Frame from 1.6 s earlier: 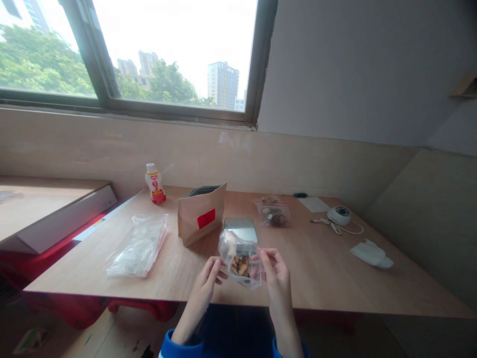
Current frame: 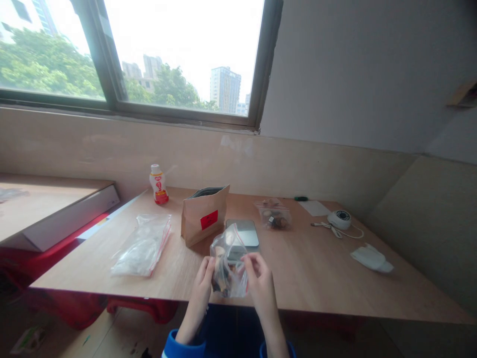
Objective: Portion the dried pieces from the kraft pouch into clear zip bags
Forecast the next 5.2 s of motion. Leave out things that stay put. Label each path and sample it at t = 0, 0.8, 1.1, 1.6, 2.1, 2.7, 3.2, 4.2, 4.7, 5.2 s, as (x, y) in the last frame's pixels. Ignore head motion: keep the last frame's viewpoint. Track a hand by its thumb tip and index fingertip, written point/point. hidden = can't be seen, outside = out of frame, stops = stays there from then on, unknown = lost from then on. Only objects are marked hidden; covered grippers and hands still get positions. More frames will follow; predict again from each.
clear zip bag with red seal: (229, 263) (234, 261) (235, 267) (239, 264) (240, 267) (241, 266) (232, 258) (231, 253) (235, 253) (236, 260)
pale dried slice: hidden hidden hidden hidden hidden (240, 263) (245, 256) (247, 250) (261, 243) (253, 245)
left hand: (216, 259)/(218, 266) (222, 261)/(223, 254) (226, 264)/(228, 253) (229, 267)/(230, 255) (232, 270)/(236, 259) (231, 269)/(235, 269) (227, 263)/(228, 261) stops
right hand: (244, 256)/(241, 263) (233, 271)/(236, 250) (230, 272)/(234, 249) (235, 265)/(237, 249) (238, 264)/(238, 250) (242, 264)/(241, 251) (244, 260)/(246, 248) (252, 258)/(252, 246) (266, 253)/(268, 242) (260, 250)/(260, 243)

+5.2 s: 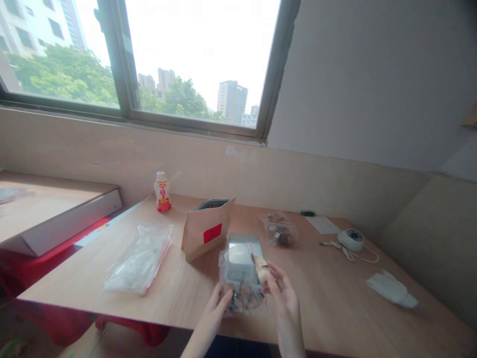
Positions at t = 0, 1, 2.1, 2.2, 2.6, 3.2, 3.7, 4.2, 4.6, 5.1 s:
clear zip bag with red seal: (240, 281) (218, 265) (218, 256) (216, 256) (217, 256) (200, 263) (205, 264) (204, 265) (207, 260) (202, 269)
pale dried slice: (260, 266) (245, 222) hidden hidden hidden hidden hidden hidden hidden hidden
brown dried pieces: hidden hidden (238, 264) (239, 265) (244, 263) (216, 203) (213, 202) (210, 206) hidden hidden
left hand: (232, 289)/(234, 281) (212, 277)/(213, 274) (225, 287)/(222, 270) (225, 286)/(222, 269) (222, 281)/(221, 268) (194, 280)/(194, 272) (203, 283)/(200, 274) (199, 284)/(197, 274) (208, 281)/(204, 265) (203, 284)/(204, 273)
right hand: (268, 274)/(267, 264) (249, 233)/(252, 223) (240, 261)/(234, 259) (238, 265)/(235, 257) (236, 268)/(232, 260) (212, 202)/(208, 197) (211, 200)/(207, 198) (213, 206)/(207, 205) (228, 239)/(223, 241) (212, 273)/(204, 261)

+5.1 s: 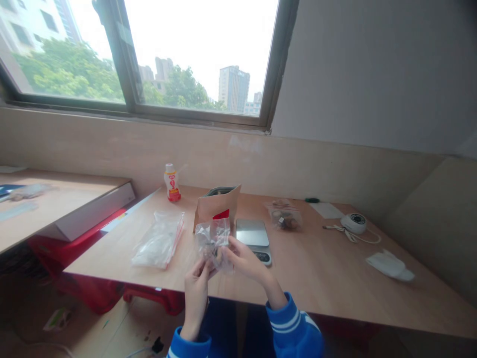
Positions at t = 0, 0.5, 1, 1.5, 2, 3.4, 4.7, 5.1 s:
clear zip bag with red seal: (214, 246) (217, 243) (212, 250) (210, 251) (212, 254) (197, 245) hidden (183, 257)
dark dried sliver: hidden (231, 247) (234, 201) hidden hidden hidden hidden hidden
small dark dried chunk: hidden hidden (220, 257) (219, 259) (223, 264) (213, 188) hidden hidden
left hand: (215, 258)/(215, 250) (215, 257)/(216, 245) (205, 256)/(209, 251) (200, 258)/(205, 251) (202, 257)/(207, 251) (190, 254)/(191, 244) unknown
right hand: (223, 247)/(215, 239) (225, 247)/(226, 246) (237, 198)/(237, 199) (232, 178)/(230, 180) (238, 179)/(230, 179) (218, 184)/(216, 179) (233, 262)/(231, 263) (256, 257)/(252, 259)

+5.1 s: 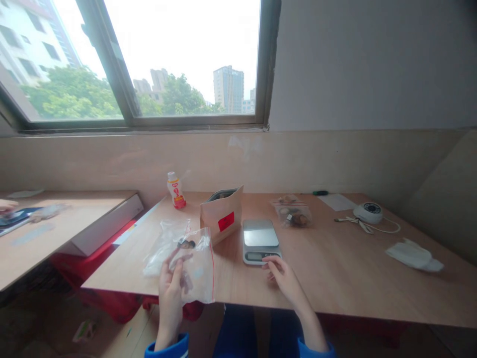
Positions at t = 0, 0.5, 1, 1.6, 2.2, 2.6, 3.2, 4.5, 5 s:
clear zip bag with red seal: (192, 266) (231, 270) (238, 273) (214, 270) (186, 269) (169, 241) stops
clear zip bag of dried pieces: (294, 215) (294, 215) (294, 215) (294, 215) (294, 215) (294, 215) (292, 210) (256, 262) (264, 260)
flat brown dried strip: (186, 244) (229, 249) (244, 254) (253, 238) hidden hidden hidden hidden hidden
left hand: (187, 260)/(179, 248) (222, 267)/(218, 252) (231, 269)/(234, 258) (206, 264)/(208, 254) (181, 264)/(179, 255) (163, 231)/(147, 226) (187, 243)/(186, 235) (253, 262)/(252, 267) (263, 255)/(263, 272)
right hand: (265, 259)/(261, 262) (245, 261)/(243, 254) (242, 260)/(242, 258) (257, 243)/(257, 240) (261, 224)/(256, 221) (296, 255)/(290, 255) (287, 224)/(285, 219) (256, 271)/(257, 268) (269, 271)/(265, 276)

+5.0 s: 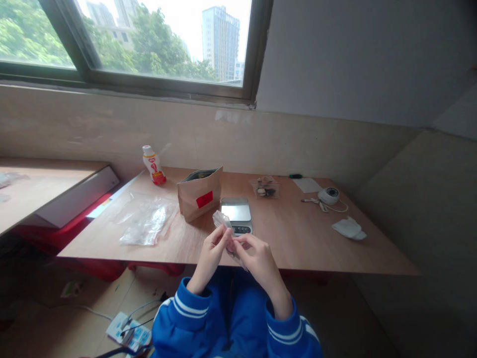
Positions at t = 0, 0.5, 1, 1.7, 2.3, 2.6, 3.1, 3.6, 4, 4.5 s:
clear zip bag of dried pieces: (229, 236) (253, 220) (227, 223) (215, 240) (204, 233) (200, 228) (195, 227) (188, 226) stops
blackish dried pieces: hidden (252, 232) (224, 235) (215, 249) (219, 225) (221, 219) (225, 176) (193, 168) (195, 172) hidden
tan round dried piece: hidden hidden hidden hidden hidden (205, 247) (198, 246) (191, 248) stops
left hand: (231, 231)/(230, 243) (234, 233)/(235, 249) (215, 233)/(225, 224) (207, 239)/(212, 229) (193, 236)/(203, 226) (192, 234)/(204, 224) (186, 235)/(198, 227) (180, 239)/(189, 232) stops
right hand: (234, 243)/(230, 246) (272, 208)/(269, 211) (246, 211)/(246, 207) (211, 244)/(213, 231) (213, 230)/(216, 229) (218, 220)/(222, 219) (225, 177)/(229, 176) (194, 170)/(195, 169) (197, 174)/(196, 174) (217, 182)/(210, 181)

